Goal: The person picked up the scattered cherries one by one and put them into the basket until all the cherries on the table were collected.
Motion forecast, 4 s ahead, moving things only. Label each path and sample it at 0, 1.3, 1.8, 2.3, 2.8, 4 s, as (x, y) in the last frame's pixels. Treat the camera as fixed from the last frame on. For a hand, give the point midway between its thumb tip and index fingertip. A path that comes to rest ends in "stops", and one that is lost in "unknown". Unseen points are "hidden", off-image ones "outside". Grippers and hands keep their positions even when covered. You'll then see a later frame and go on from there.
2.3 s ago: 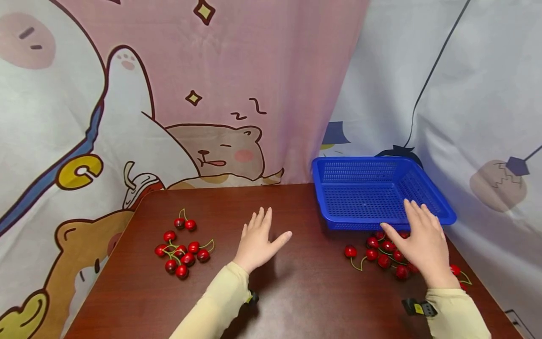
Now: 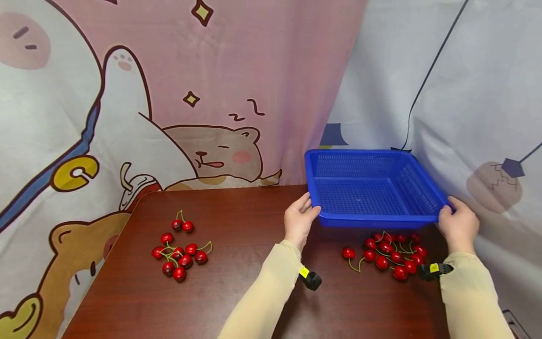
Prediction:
blue plastic basket: (375, 188) (292, 197) (282, 210) (280, 214) stops
left hand: (318, 200) (224, 217) (217, 227) (217, 230) stops
right hand: (457, 202) (365, 206) (352, 217) (349, 222) (347, 224) (394, 229)

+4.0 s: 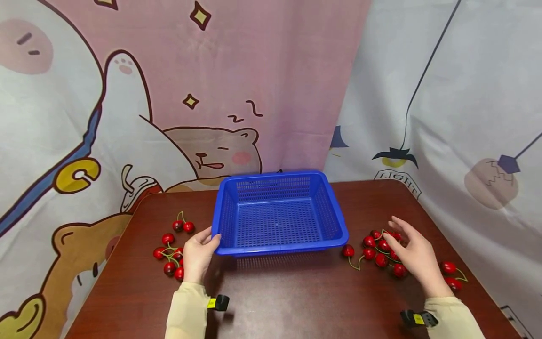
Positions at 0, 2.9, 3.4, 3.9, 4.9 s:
pair of red cherries: (452, 276) hidden hidden (436, 266) (388, 213)

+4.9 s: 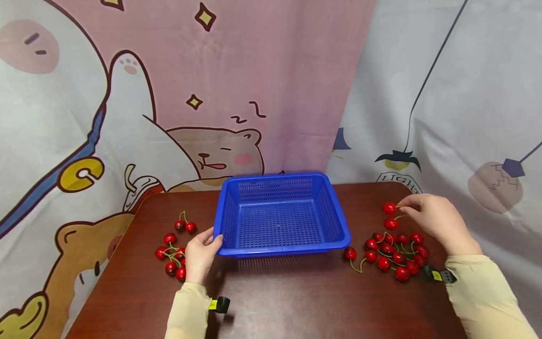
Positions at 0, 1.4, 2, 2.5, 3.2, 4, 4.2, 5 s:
pair of red cherries: (391, 216) (309, 198) (311, 211) stops
right hand: (402, 211) (317, 192) (316, 201) (314, 199) (318, 190) (351, 194) (359, 198) (384, 219)

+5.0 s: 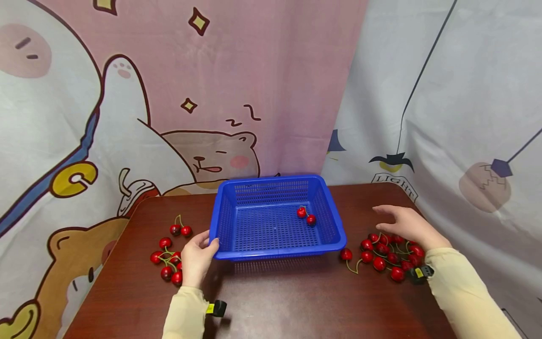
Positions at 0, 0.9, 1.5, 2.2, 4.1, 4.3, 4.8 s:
pair of red cherries: (374, 246) (374, 246) (374, 246) (374, 245) (351, 201) (341, 196) (317, 192)
right hand: (378, 219) (384, 236) (384, 236) (386, 238) (366, 196) (357, 190) (332, 186)

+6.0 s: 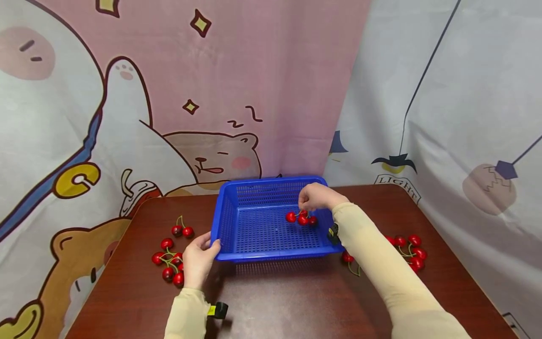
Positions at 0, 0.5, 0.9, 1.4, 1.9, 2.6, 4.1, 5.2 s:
pair of red cherries: (297, 218) (303, 225) (310, 227) stops
right hand: (307, 209) (309, 216) (309, 217) (309, 214) (321, 206) (360, 203) (366, 263) (360, 279)

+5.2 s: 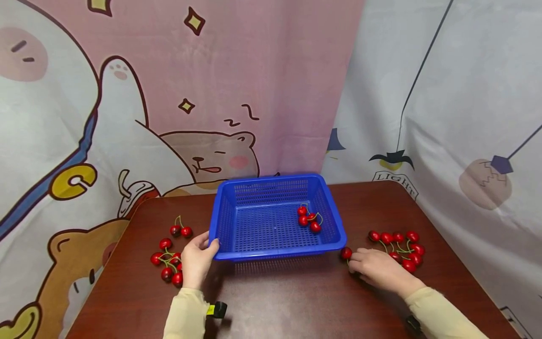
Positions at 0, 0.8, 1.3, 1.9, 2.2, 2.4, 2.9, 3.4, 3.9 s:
pair of red cherries: (352, 256) (348, 256) (349, 257) (348, 257) (347, 256) (351, 254) (357, 250) (363, 228) (353, 200)
right hand: (359, 276) (354, 273) (359, 273) (361, 271) (361, 269) (362, 268) (374, 255) (382, 228) (372, 198)

